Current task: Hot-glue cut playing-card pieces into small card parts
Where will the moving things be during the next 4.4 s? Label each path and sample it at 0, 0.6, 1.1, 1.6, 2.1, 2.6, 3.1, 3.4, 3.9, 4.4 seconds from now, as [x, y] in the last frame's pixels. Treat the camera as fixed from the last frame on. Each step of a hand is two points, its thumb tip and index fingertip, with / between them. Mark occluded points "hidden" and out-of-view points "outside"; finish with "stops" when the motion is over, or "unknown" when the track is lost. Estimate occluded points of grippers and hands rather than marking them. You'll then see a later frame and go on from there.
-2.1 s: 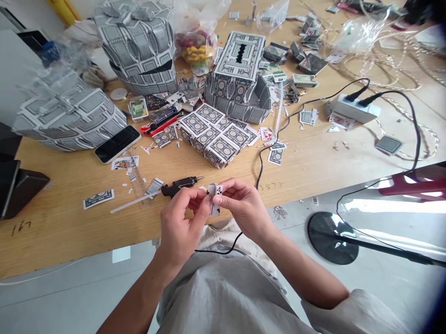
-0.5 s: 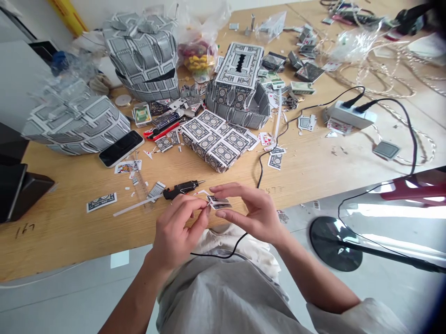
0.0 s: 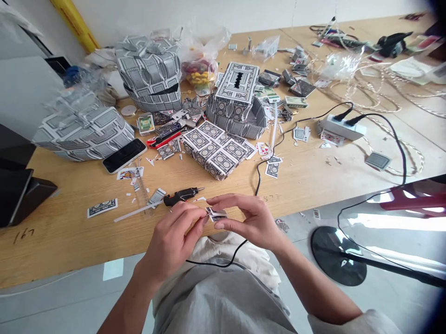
folded playing-card piece with clubs: [216, 214] [209, 212] [210, 214] [211, 214] [215, 211] [215, 214] [215, 213] [215, 212] [213, 212] [168, 192]
left hand: [202, 217]/[209, 217] [203, 217]/[206, 220] [204, 218]/[208, 221] [204, 217]/[208, 220] [199, 216]/[201, 215] [206, 218]/[207, 220] [205, 217]/[207, 221] [206, 216]/[207, 221] [205, 216]/[205, 220] [160, 188]/[156, 188]
right hand: [214, 230]/[211, 210] [212, 221]/[206, 210] [214, 217]/[207, 212] [215, 218]/[208, 212] [211, 221]/[212, 209] [211, 227]/[213, 212] [211, 225]/[213, 214] [209, 225]/[213, 214] [212, 226]/[211, 204] [263, 175]/[260, 174]

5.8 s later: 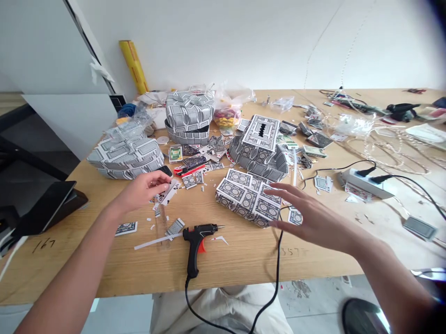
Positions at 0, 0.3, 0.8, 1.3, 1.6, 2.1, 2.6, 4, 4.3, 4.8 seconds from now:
folded playing-card piece with clubs: [169, 192] [162, 193] [166, 195] [174, 204] [176, 200] [197, 218] [212, 238] [237, 246] [234, 251] [235, 253]
narrow patterned playing-card strip: hidden hidden hidden [225, 162] [213, 194] [214, 196] stops
black hot glue gun: [197, 236] [197, 236] [197, 236] [197, 236] [197, 236] [197, 236] [197, 236] [184, 246] [193, 251] [195, 252]
left hand: [172, 186]/[172, 185] [161, 185]/[161, 184] [166, 185]/[166, 187] [180, 196]/[180, 192] [179, 195]/[177, 193] [190, 215]/[191, 214] [205, 229]/[207, 228] [195, 251]/[196, 259] [207, 257]/[203, 273] [209, 258]/[203, 276]
right hand: [268, 214]/[262, 192] [218, 167]/[215, 169] [216, 166]/[216, 164] [229, 157]/[224, 157] [223, 188]/[216, 190] [199, 233]/[196, 219] [213, 257]/[216, 240] [244, 244]/[239, 235] [239, 249]/[235, 240] [240, 253]/[235, 240]

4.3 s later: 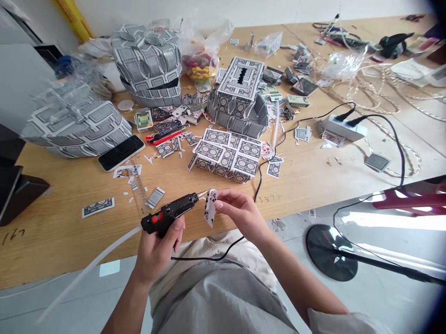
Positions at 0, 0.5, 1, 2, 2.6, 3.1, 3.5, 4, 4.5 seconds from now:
folded playing-card piece with clubs: [210, 207] [211, 208] [212, 208] [214, 205] [218, 202] [224, 201] [222, 203] [224, 203] [218, 208]
narrow patterned playing-card strip: [192, 161] [192, 161] [192, 161] [192, 161] [192, 161] [192, 161] [192, 161] [190, 158] [205, 206]
black hot glue gun: [169, 213] [172, 214] [172, 216] [175, 217] [163, 202] [177, 194] stops
left hand: [182, 216]/[182, 230] [184, 216]/[183, 232] [183, 218]/[183, 234] [185, 220]/[183, 238] [169, 207]/[174, 211] [178, 198]/[168, 229] [187, 166]/[185, 162] [195, 168]/[192, 157] [203, 217]/[207, 202]
right hand: [215, 204]/[212, 197] [215, 207]/[212, 197] [215, 205]/[213, 196] [218, 203]/[216, 194] [223, 199]/[220, 191] [230, 196]/[226, 190] [228, 199]/[223, 193] [229, 202]/[226, 192] [221, 216]/[221, 200]

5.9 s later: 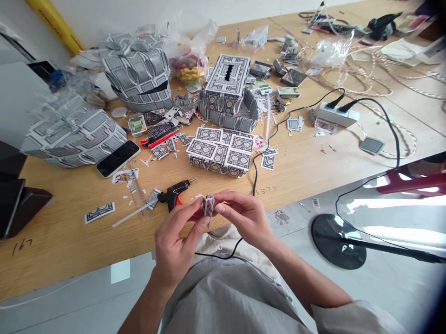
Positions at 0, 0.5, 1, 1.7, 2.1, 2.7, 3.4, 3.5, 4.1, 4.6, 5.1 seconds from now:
folded playing-card piece with clubs: [210, 207] [210, 211] [211, 211] [212, 214] [212, 214] [213, 214] [213, 213] [214, 210] [199, 206] [205, 203] [208, 197]
narrow patterned playing-card strip: [207, 207] [207, 209] [209, 209] [210, 211] [210, 211] [211, 211] [211, 211] [212, 209] [199, 204] [205, 201] [208, 196]
left hand: [204, 221]/[202, 202] [205, 217]/[205, 200] [206, 215]/[205, 201] [205, 217]/[206, 204] [205, 217]/[206, 205] [205, 218]/[206, 207] [201, 215]/[206, 202] [201, 218]/[203, 200] [205, 208]/[198, 199] [209, 205]/[207, 202] [210, 201]/[210, 194]
right hand: [213, 211]/[211, 196] [212, 207]/[209, 194] [211, 205]/[208, 193] [216, 202]/[211, 195] [216, 201]/[211, 196] [215, 202]/[211, 196] [218, 196]/[212, 191] [219, 192]/[213, 189] [215, 198]/[210, 199] [218, 203]/[214, 193] [211, 194]/[206, 195]

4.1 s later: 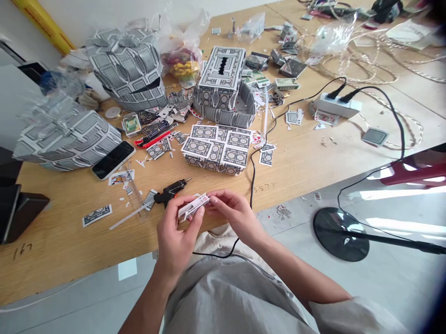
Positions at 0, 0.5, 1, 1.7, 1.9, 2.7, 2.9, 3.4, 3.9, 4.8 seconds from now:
folded playing-card piece with clubs: [194, 207] [200, 203] [204, 197] [191, 198] [157, 183] [146, 168] stops
narrow patterned playing-card strip: [192, 205] [199, 202] [202, 197] [190, 198] [155, 182] [145, 168] [144, 166] [148, 166] [148, 167] [143, 164]
left hand: [200, 209]/[193, 199] [205, 205]/[203, 202] [206, 201]/[205, 194] [187, 202]/[193, 191] [165, 184]/[165, 175] [150, 174]/[145, 166] [149, 174]/[145, 166] [151, 174]/[148, 167] [152, 174]/[149, 168] [150, 173]/[149, 161]
right hand: [209, 199]/[205, 199] [214, 203]/[210, 193] [205, 194]/[202, 195] [201, 216]/[201, 187] [186, 197]/[184, 178] [154, 170]/[149, 168] [157, 169]/[151, 164] [157, 170]/[151, 161] [158, 170]/[153, 164] [153, 166]/[152, 161]

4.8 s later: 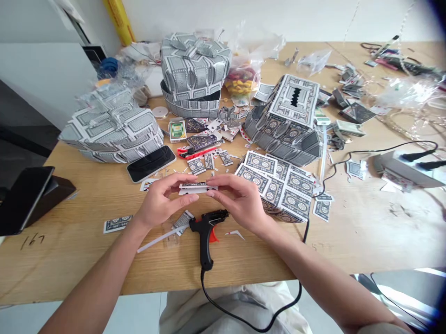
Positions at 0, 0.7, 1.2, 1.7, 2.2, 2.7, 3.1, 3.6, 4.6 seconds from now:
narrow patterned playing-card strip: [194, 186] [195, 184] [193, 181] [194, 182] [196, 183] [197, 184] [197, 185] [198, 189] [203, 189]
left hand: [198, 198]/[198, 180] [194, 193]/[192, 180] [195, 191]/[190, 176] [197, 193]/[193, 176] [197, 194]/[193, 178] [197, 195]/[195, 181] [197, 196]/[194, 183] [198, 198]/[197, 183] [201, 202]/[196, 192]

